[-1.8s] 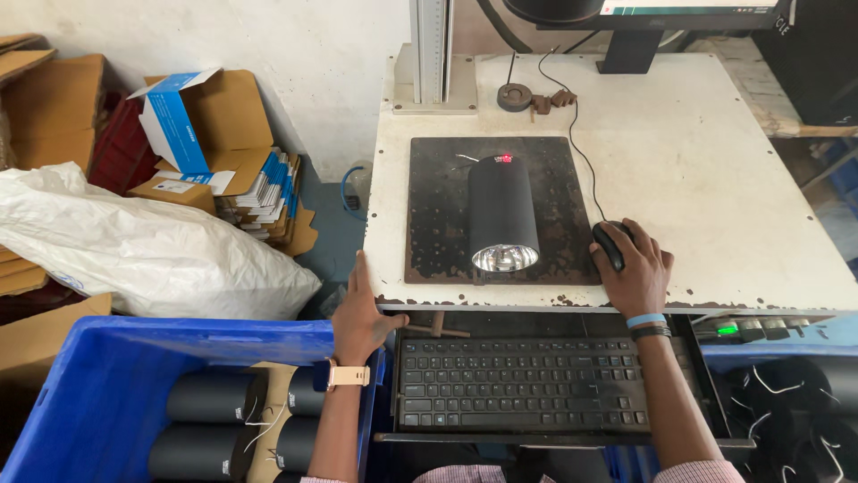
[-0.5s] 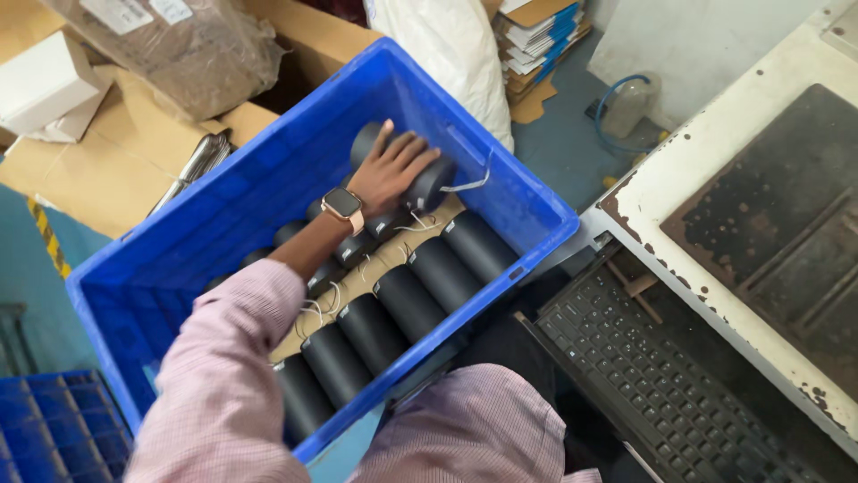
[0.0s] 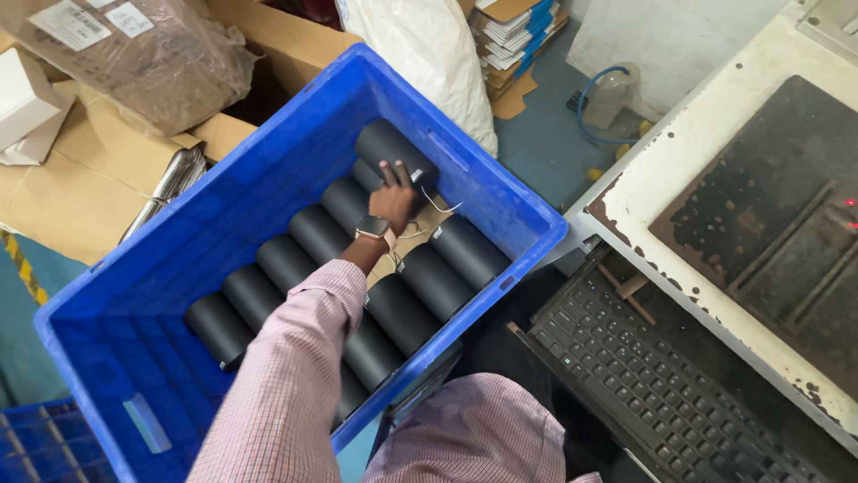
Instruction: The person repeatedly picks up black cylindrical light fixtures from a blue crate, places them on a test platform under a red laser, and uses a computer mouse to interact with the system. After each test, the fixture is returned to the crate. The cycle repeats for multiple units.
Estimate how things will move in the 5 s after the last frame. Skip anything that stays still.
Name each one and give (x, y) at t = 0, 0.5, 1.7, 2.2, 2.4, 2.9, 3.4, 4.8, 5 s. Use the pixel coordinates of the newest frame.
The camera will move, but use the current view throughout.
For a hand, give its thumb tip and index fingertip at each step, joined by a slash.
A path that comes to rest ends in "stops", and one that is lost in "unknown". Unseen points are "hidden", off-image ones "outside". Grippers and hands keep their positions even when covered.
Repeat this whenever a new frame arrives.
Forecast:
black cylindrical light fixture: (395, 156) (366, 155) hidden hidden hidden hidden (390, 178) stops
left hand: (405, 191)/(397, 156) (385, 179)/(365, 146) unknown

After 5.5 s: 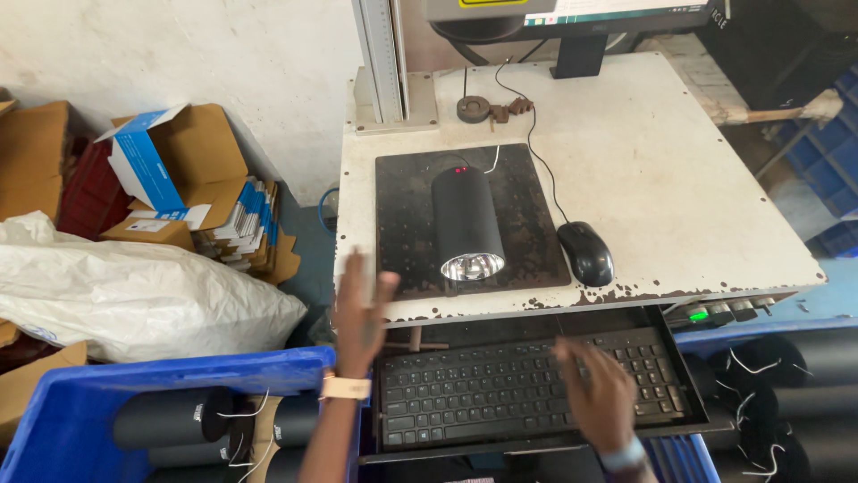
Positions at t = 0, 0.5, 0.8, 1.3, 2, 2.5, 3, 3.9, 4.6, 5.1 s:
left hand: (392, 278)/(352, 251) (355, 287)/(341, 286) (357, 287)/(341, 287) (356, 285)/(341, 285) (358, 285)/(341, 286) (368, 290)/(339, 289) stops
right hand: (556, 351)/(554, 343) (573, 347)/(591, 368) (559, 255)/(573, 224) (559, 251)/(567, 227) (560, 252)/(568, 227) stops

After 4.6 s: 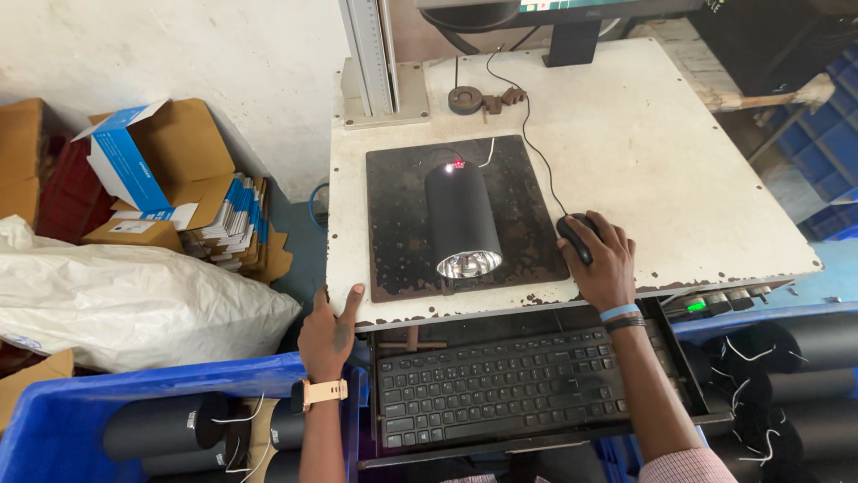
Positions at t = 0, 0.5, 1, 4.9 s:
black wired computer mouse: (579, 237) (578, 237) (580, 237) (609, 265)
right hand: (562, 242)/(570, 218) (563, 243)/(569, 220) (563, 243)/(568, 219) outside

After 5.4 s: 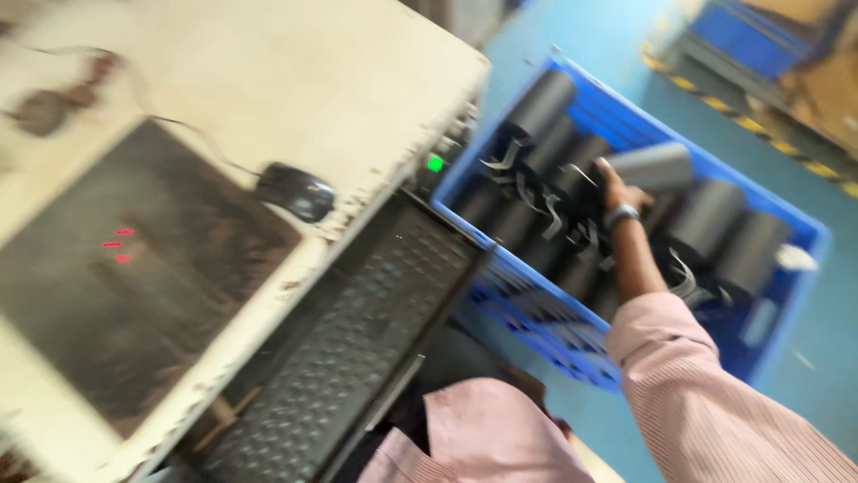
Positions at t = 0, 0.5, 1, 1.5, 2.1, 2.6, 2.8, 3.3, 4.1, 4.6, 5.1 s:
black cylindrical light fixture: (646, 169) (692, 208) (432, 237) (96, 322) (90, 313) (85, 311) (89, 312) stops
black wired computer mouse: (295, 192) (295, 192) (295, 192) (295, 192) (295, 192) (295, 192) (295, 192) (295, 192) (295, 192) (295, 192) (229, 241)
right hand: (601, 159)/(666, 203) (707, 225)/(685, 191) (446, 259)/(439, 177) (48, 359)/(66, 232) (158, 338)/(124, 273) (163, 332)/(126, 271) (168, 330)/(130, 270) (166, 334)/(127, 276) (349, 397)/(351, 374) (278, 286)/(289, 257) (234, 243)/(218, 215)

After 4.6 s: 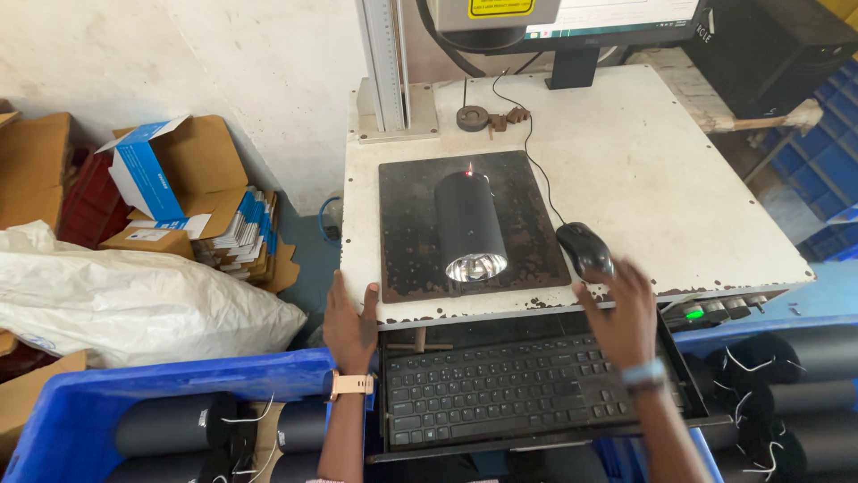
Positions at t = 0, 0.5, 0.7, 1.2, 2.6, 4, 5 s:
right hand: (573, 290)/(590, 279) (559, 246)/(564, 224) stops

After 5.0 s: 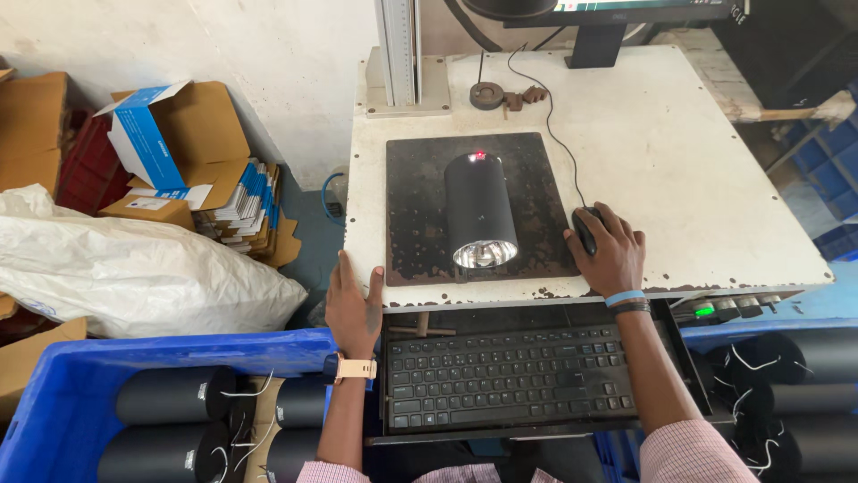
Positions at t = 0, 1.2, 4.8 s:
black wired computer mouse: (591, 231) (592, 233) (562, 228)
right hand: (568, 233)/(579, 212) (571, 233)/(580, 213) outside

